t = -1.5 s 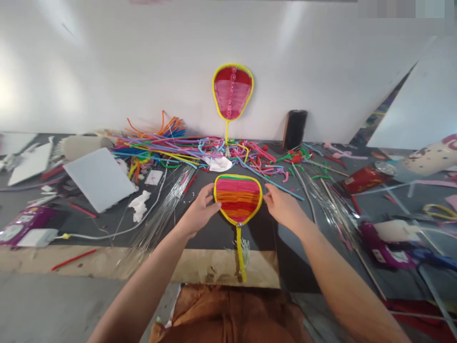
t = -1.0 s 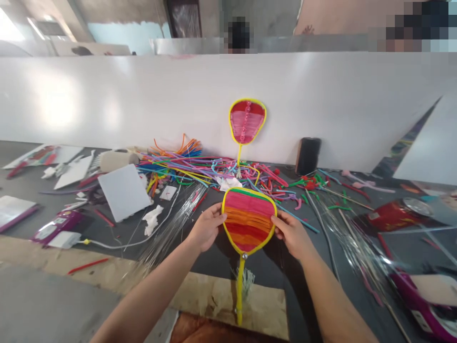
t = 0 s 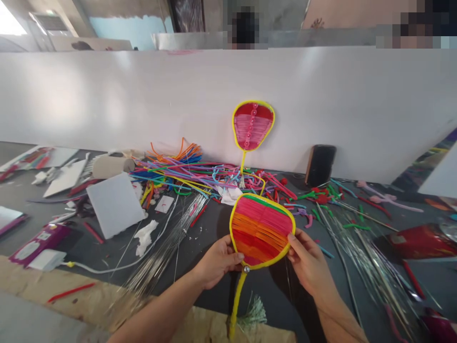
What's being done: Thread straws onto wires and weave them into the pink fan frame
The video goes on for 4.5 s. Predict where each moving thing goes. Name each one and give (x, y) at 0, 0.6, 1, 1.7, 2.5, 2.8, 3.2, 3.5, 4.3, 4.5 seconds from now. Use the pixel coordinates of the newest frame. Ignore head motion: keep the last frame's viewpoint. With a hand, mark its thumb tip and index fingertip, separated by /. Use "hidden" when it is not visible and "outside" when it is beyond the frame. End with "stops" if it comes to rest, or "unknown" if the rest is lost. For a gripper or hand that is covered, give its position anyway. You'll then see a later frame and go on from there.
rainbow-striped fan with yellow frame: (261, 235) (257, 233) (255, 232) (246, 218) (167, 142) (151, 125) stops
small bunch of thin silver wires: hidden (286, 262) (286, 262) (288, 265) (280, 239) (282, 242) (284, 247) (293, 261) hidden hidden
left hand: (248, 257)/(246, 243) (244, 254)/(243, 241) (244, 252)/(243, 240) (234, 245)/(233, 231) unknown
right hand: (287, 235)/(286, 231) (294, 235)/(295, 230) (288, 247)/(290, 233) (288, 244)/(295, 235) (281, 238)/(284, 237) unknown

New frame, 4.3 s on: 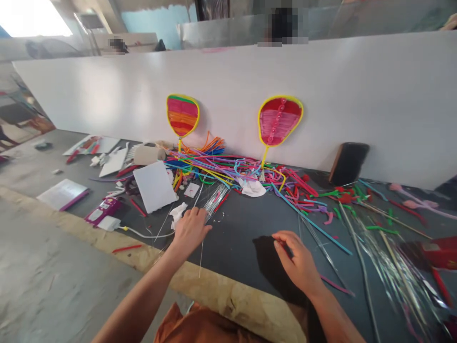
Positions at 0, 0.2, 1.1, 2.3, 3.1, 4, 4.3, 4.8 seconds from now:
small bunch of thin silver wires: hidden hidden (277, 237) (270, 261) stops
left hand: (208, 223)/(206, 217) (201, 221)/(200, 218) (260, 220)/(265, 217) (283, 241)/(277, 243) (281, 237)/(273, 238) (280, 236)/(274, 239) (284, 238)/(279, 242) (285, 240)/(280, 241)
right hand: (276, 242)/(271, 238) (282, 240)/(277, 236) (277, 234)/(279, 241) (277, 222)/(276, 228) (280, 224)/(278, 231) (278, 225)/(276, 231) (277, 227)/(280, 212) (282, 224)/(279, 215)

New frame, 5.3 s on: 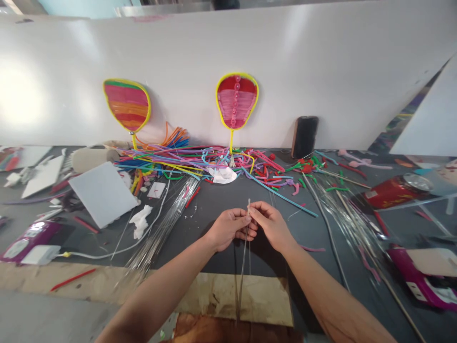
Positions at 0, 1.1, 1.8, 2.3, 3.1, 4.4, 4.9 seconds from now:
small bunch of thin silver wires: (246, 246) (247, 245) (247, 242) (246, 244) (244, 243) (276, 222) (275, 250)
left hand: (254, 217)/(252, 221) (253, 216)/(249, 220) (253, 216)/(249, 220) (252, 217)/(248, 220) (251, 214)/(247, 218) (252, 226)/(249, 228) (230, 197)/(230, 194)
right hand: (250, 208)/(249, 210) (250, 209)/(252, 216) (249, 208)/(250, 217) (248, 210)/(250, 218) (259, 207)/(264, 201) (390, 205)/(394, 204) unknown

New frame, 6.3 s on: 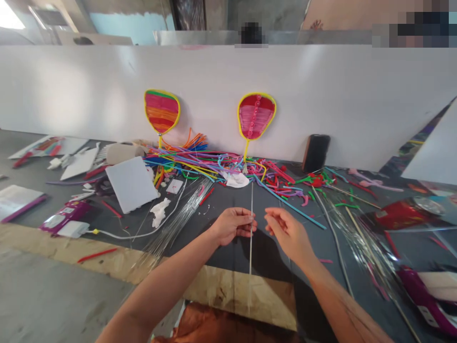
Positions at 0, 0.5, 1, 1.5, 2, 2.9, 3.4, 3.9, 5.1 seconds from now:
small bunch of thin silver wires: (251, 246) (256, 240) (256, 238) (254, 238) (254, 241) (256, 237) (271, 225) (269, 228) (260, 232)
left hand: (256, 217)/(254, 217) (264, 225)/(258, 229) (265, 227)/(258, 229) (264, 226)/(257, 230) (261, 227)/(257, 230) (262, 226)/(257, 229) (254, 212)/(249, 215) (234, 197)/(231, 186) (262, 223)/(259, 220)
right hand: (268, 220)/(262, 215) (260, 219)/(260, 227) (260, 216)/(261, 225) (261, 217)/(261, 225) (261, 220)/(262, 227) (264, 216)/(263, 223) (282, 205)/(281, 212) (280, 206)/(278, 213) (269, 211)/(268, 217)

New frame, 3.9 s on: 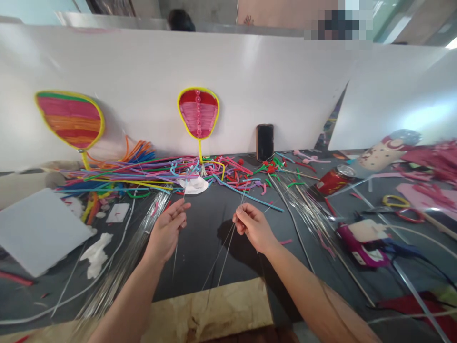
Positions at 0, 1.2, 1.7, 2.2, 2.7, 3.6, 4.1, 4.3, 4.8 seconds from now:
small bunch of thin silver wires: (231, 235) (223, 244) (218, 244) (224, 253) (223, 251) (232, 247) (227, 245) (234, 242) (202, 217)
left hand: (189, 213)/(185, 199) (223, 232)/(221, 229) (226, 235)/(226, 240) (231, 246)/(235, 248) (230, 246)/(233, 246) (236, 255)/(237, 262) (232, 247)/(235, 253) (235, 257)/(236, 264) (208, 224)/(211, 229)
right hand: (237, 209)/(238, 216) (227, 219)/(228, 224) (222, 227)/(225, 227) (240, 207)/(237, 198) (241, 208)/(238, 198) (247, 202)/(248, 201) (234, 217)/(235, 223) (249, 202)/(250, 205) (220, 246)/(220, 215)

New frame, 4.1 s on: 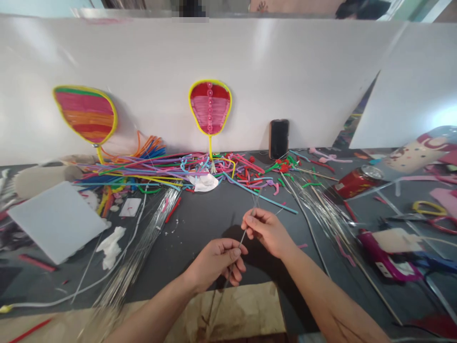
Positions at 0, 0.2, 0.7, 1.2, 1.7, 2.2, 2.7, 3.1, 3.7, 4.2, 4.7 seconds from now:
small bunch of thin silver wires: (239, 246) (247, 243) (213, 216) (217, 217) (219, 215) (232, 212) (253, 225) (231, 257) (226, 269) stops
left hand: (245, 248)/(247, 254) (248, 260)/(247, 265) (220, 224)/(222, 229) (224, 226)/(226, 232) (227, 231)/(229, 235) (240, 245)/(238, 250) (252, 282)/(250, 285) (213, 219)/(220, 215) (210, 220)/(212, 221) (209, 217)/(208, 204) (212, 218)/(210, 206)
right hand: (247, 217)/(247, 223) (263, 202)/(264, 206) (232, 247)/(232, 215) (226, 256)/(224, 223) (230, 247)/(225, 225) (239, 232)/(232, 219) (254, 214)/(257, 215) (225, 255)/(235, 262) (220, 268)/(230, 271) stops

